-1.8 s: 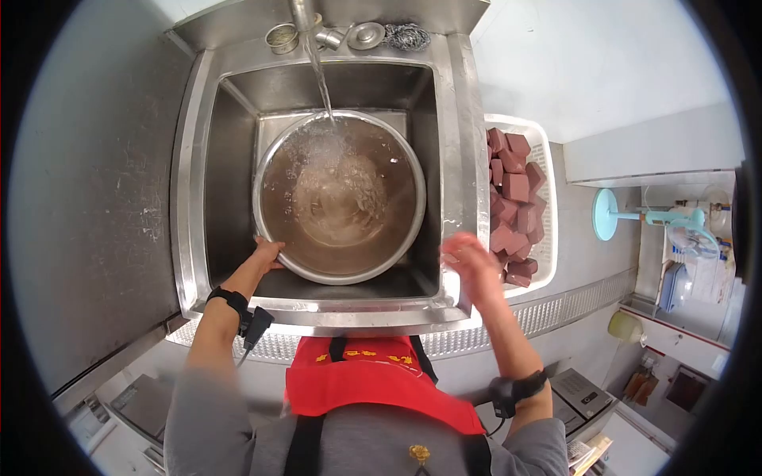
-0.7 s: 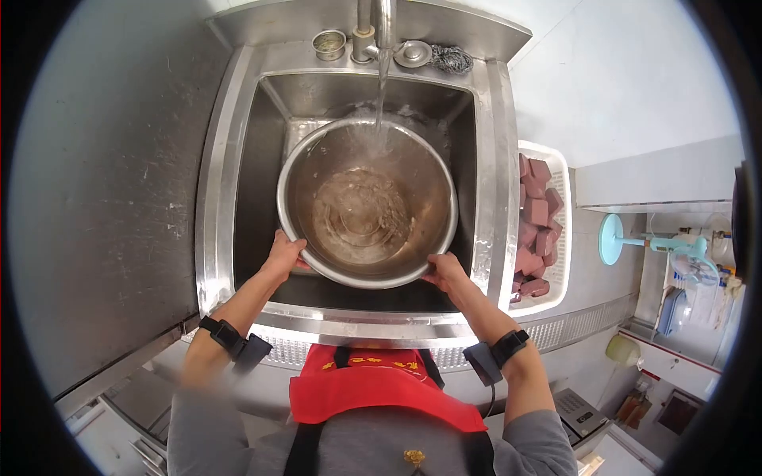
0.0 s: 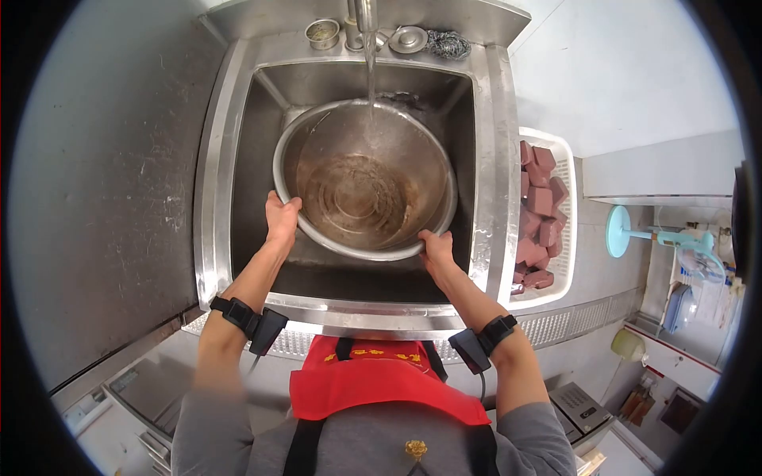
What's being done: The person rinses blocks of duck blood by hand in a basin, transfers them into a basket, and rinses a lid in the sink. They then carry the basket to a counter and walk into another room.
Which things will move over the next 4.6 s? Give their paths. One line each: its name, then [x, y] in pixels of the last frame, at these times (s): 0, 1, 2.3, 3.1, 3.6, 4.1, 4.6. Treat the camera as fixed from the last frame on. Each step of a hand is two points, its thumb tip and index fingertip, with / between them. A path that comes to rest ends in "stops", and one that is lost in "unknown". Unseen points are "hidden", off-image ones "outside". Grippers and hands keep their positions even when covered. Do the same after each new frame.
steel basin: [364, 181] [363, 186] [253, 236] [249, 183] [250, 202] [193, 393] outside
left hand: [297, 201]/[292, 196] [340, 160]/[330, 159] [204, 258]/[198, 254] [218, 237]/[204, 230] [225, 352]/[201, 315] outside unknown
right hand: [421, 232]/[431, 230] [401, 253]/[403, 255] [422, 102]/[413, 100] [386, 36]/[389, 27] [359, 260]/[354, 261] [339, 356]/[336, 344] unknown

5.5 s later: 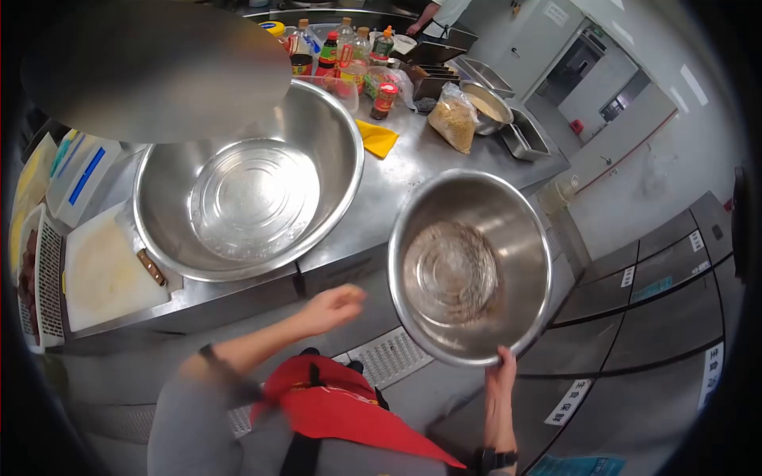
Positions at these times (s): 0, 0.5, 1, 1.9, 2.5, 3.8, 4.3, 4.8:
steel basin: [469, 268] [441, 162] [441, 152] [440, 135] stops
left hand: [357, 311]/[360, 302] [259, 425]/[260, 428] outside outside unknown
right hand: [501, 348]/[504, 343] [476, 218]/[476, 208] [332, 364]/[330, 354] [115, 432]/[115, 421] unknown

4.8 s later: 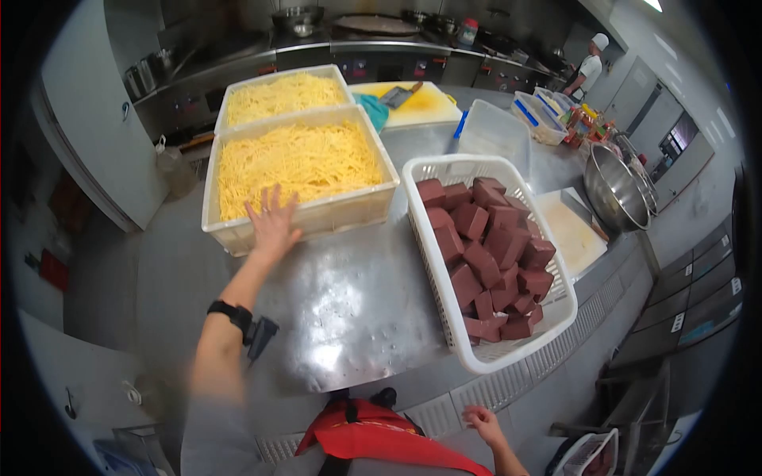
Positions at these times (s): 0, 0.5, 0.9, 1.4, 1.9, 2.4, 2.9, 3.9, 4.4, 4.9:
white tub of yellow shreds: [300, 169] [306, 175] [288, 182] stops
left hand: [300, 231]/[295, 195] [317, 251]/[320, 205] [400, 310]/[399, 283] [474, 329]/[461, 320] [446, 340]/[444, 341] [494, 395]/[487, 399] [589, 414]/[585, 417] [587, 452]/[583, 450] [595, 445]/[587, 445] [593, 443]/[588, 445]
right hand: [469, 415]/[467, 409] [516, 388]/[510, 382] [525, 347]/[522, 342] [522, 347]/[521, 346] [521, 414]/[513, 405] outside outside outside outside outside

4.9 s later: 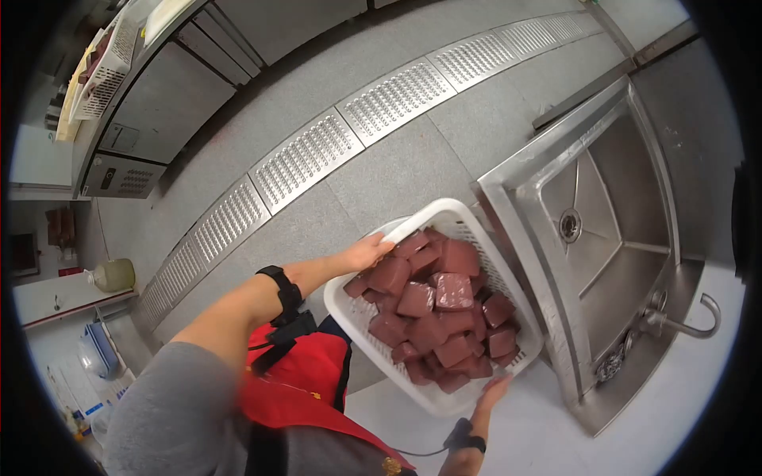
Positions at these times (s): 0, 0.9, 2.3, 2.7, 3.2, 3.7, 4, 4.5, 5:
white basket of duck blood blocks: [433, 309] [172, 252] [61, 152] [59, 140] [59, 133] [75, 134] [69, 125] hidden hidden
left hand: [394, 243]/[390, 247] [125, 226]/[133, 232] [48, 187]/[50, 190] [48, 174]/[50, 177] [50, 176]/[52, 179] [49, 168]/[51, 170] [60, 153]/[62, 156] [117, 144]/[117, 150] [277, 72]/[277, 75]
right hand: [512, 374]/[498, 379] [282, 296]/[282, 306] [72, 110]/[74, 110] [71, 99]/[71, 91] [59, 107]/[57, 104] [60, 142]/[60, 138] [113, 224]/[123, 221] [169, 279]/[185, 283] [240, 346]/[256, 352]

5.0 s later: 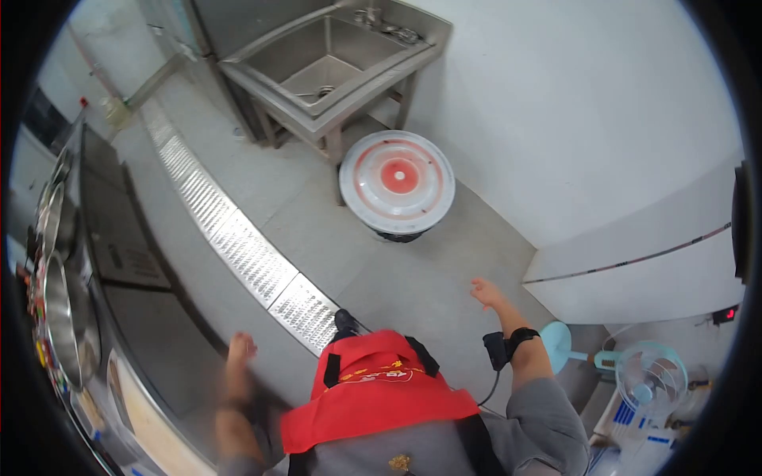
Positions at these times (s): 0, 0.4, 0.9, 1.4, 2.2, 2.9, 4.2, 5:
round white plastic lid: [398, 180] [398, 180] [400, 177] [400, 172] [428, 138] [360, 72] [297, 36] [302, 40]
left hand: [251, 336]/[253, 338] [342, 172]/[341, 172] [353, 169]/[343, 168] [352, 169]/[345, 165] [369, 113]/[367, 119] [296, 55]/[304, 56] [255, 45]/[261, 45] [255, 44]/[262, 47]
right hand: [471, 294]/[472, 284] [468, 222]/[472, 221] [452, 190]/[456, 197] [453, 188]/[456, 191] [505, 161]/[507, 165] [450, 83]/[451, 86] [370, 22]/[376, 31] [363, 32]/[372, 41]

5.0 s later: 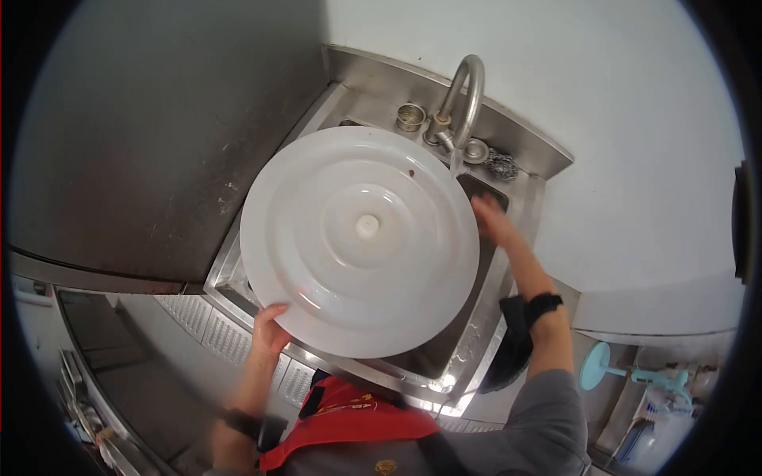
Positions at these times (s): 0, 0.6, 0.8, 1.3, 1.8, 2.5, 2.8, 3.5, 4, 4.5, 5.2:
round white plastic lid: [361, 239] [433, 233] [455, 229] [408, 213] [354, 245] [302, 229] [300, 225] [272, 212] [262, 272] [220, 352] [562, 392]
left hand: [283, 307]/[290, 287] [299, 294]/[295, 273] [323, 308]/[317, 281] [295, 273]/[282, 252] [258, 268]/[256, 246] [263, 292]/[250, 248] [256, 292]/[235, 253] [254, 308]/[235, 276] [269, 354]/[268, 338] [251, 403]/[225, 378] [499, 409]/[496, 381]
right hand: [474, 200]/[477, 198] [478, 324]/[495, 299] [483, 327]/[499, 303] [452, 298]/[463, 277] [430, 303]/[422, 288] [446, 232]/[442, 228] [430, 161]/[423, 162] [452, 136]/[458, 128] [462, 267]/[478, 241] [478, 421]/[488, 400] [565, 430]/[565, 411]

